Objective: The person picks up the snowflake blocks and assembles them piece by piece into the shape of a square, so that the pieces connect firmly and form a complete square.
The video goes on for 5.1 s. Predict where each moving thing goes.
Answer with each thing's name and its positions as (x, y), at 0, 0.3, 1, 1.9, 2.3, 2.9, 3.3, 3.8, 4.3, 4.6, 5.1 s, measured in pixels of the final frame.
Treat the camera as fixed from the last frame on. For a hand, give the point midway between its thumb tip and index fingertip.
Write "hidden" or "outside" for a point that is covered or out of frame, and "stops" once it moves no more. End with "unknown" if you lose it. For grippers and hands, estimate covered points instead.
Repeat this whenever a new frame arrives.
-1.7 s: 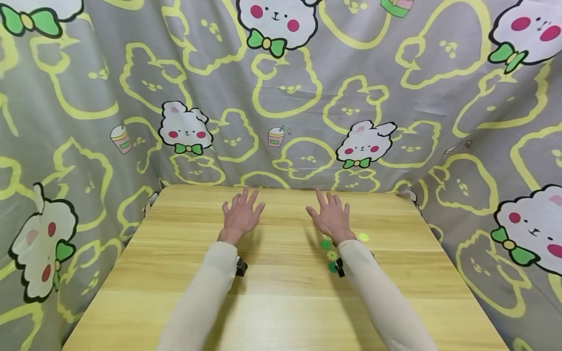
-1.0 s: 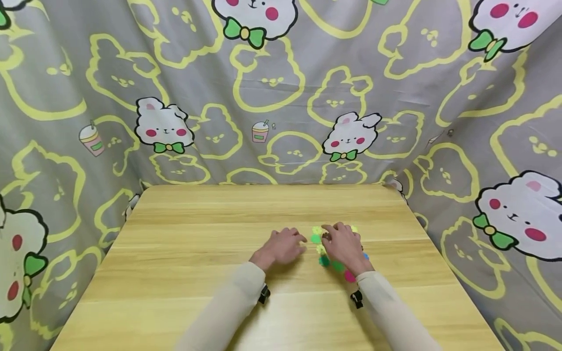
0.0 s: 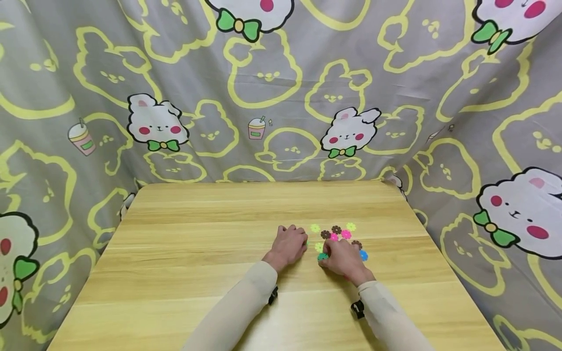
light green snowflake block: (305, 240) (300, 242) (276, 226) (273, 232) (272, 233) (271, 234) (272, 236) (270, 236) (264, 233) stops
dark green snowflake block: (323, 256) (323, 255) (293, 225) (282, 231) (279, 232) (278, 234) (278, 236) (276, 237) (275, 235) stops
left hand: (307, 247) (303, 244) (277, 225) (271, 230) (270, 232) (271, 234) (272, 236) (269, 236) (264, 233) stops
right hand: (323, 263) (320, 260) (293, 228) (282, 235) (281, 236) (280, 238) (281, 239) (278, 240) (285, 233) (310, 227) (321, 237)

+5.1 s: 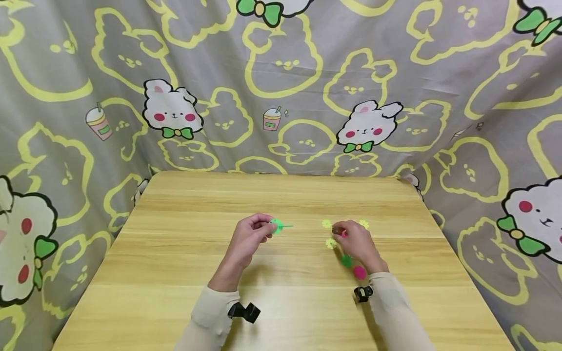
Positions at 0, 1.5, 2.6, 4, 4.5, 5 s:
yellow snowflake block: (331, 243) (331, 242) (320, 232) (298, 230) stops
right hand: (334, 234) (331, 245) (320, 235) (298, 227) stops

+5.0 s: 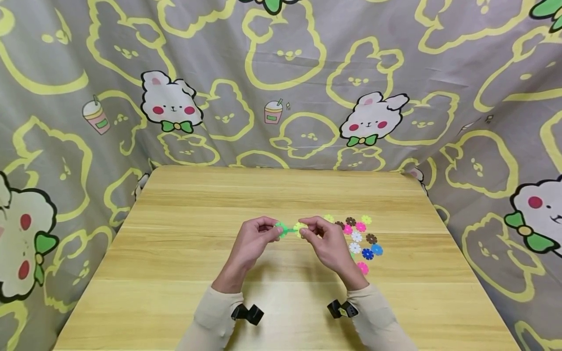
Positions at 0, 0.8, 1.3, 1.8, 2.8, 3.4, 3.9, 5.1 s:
light green snowflake block: (280, 230) (275, 229) (274, 231) (271, 231) (267, 230) stops
dark green snowflake block: (289, 230) (286, 229) (284, 229) (280, 228) (276, 228) stops
yellow snowflake block: (299, 229) (295, 229) (291, 228) (289, 228) (286, 227) stops
light green snowflake block: (350, 257) (350, 257) (350, 257) (350, 257) (350, 257) (350, 253) (350, 254) (333, 236)
right hand: (299, 228) (297, 227) (295, 227) (304, 223) (348, 243) (344, 255) (347, 258) (329, 239)

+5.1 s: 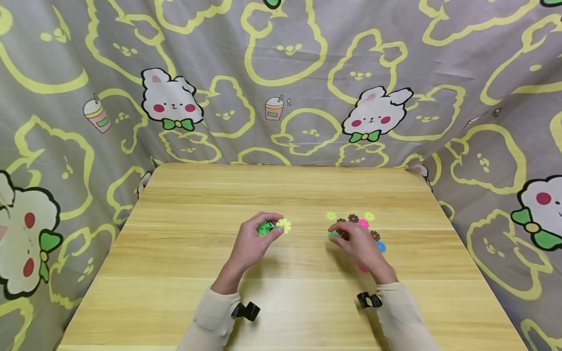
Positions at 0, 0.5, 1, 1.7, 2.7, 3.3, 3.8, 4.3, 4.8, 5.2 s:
light green snowflake block: (334, 234) (317, 226) (306, 225) (299, 225) (297, 227) (298, 229) (298, 229) (295, 226) (296, 227) (301, 228)
left hand: (284, 224) (284, 224) (284, 224) (286, 225) (288, 227) (289, 229) (292, 230) (291, 230) (290, 228) (294, 232)
right hand: (331, 237) (316, 229) (304, 228) (297, 229) (298, 230) (299, 231) (299, 230) (297, 228) (297, 230) (306, 230)

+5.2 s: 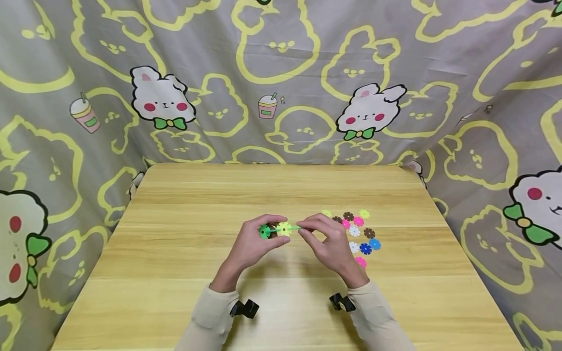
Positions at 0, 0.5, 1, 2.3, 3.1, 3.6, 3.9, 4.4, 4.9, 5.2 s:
white snowflake block: (354, 248) (352, 247) (351, 246) (345, 244) (306, 228) (302, 229) (300, 230) stops
right hand: (300, 230) (342, 242) (349, 247) (343, 247) (307, 224) (302, 226) (300, 228) (299, 228) (298, 228) (298, 223)

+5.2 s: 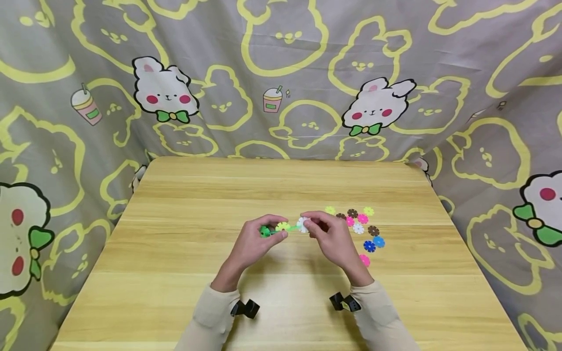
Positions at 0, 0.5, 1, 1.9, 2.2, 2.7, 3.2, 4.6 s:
light green snowflake block: (265, 231) (267, 237) (268, 243) (268, 254) (267, 252) (265, 253) (264, 254) (266, 258)
dark green snowflake block: (273, 230) (276, 234) (274, 237) (270, 243) (269, 242) (267, 243) stops
yellow snowflake block: (283, 228) (288, 230) (288, 239) (273, 234) stops
light green snowflake block: (293, 227) (298, 227) (294, 229) (274, 222) stops
white snowflake block: (303, 225) (307, 221) (300, 223) (277, 212) stops
pink snowflake block: (364, 260) (364, 260) (364, 260) (364, 260) (364, 260) (364, 260) (363, 258) (295, 214)
left hand: (288, 229) (291, 231) (295, 222) (275, 212) stops
right hand: (303, 220) (308, 216) (302, 217) (345, 223) (361, 237) (360, 254) (361, 260) (296, 218)

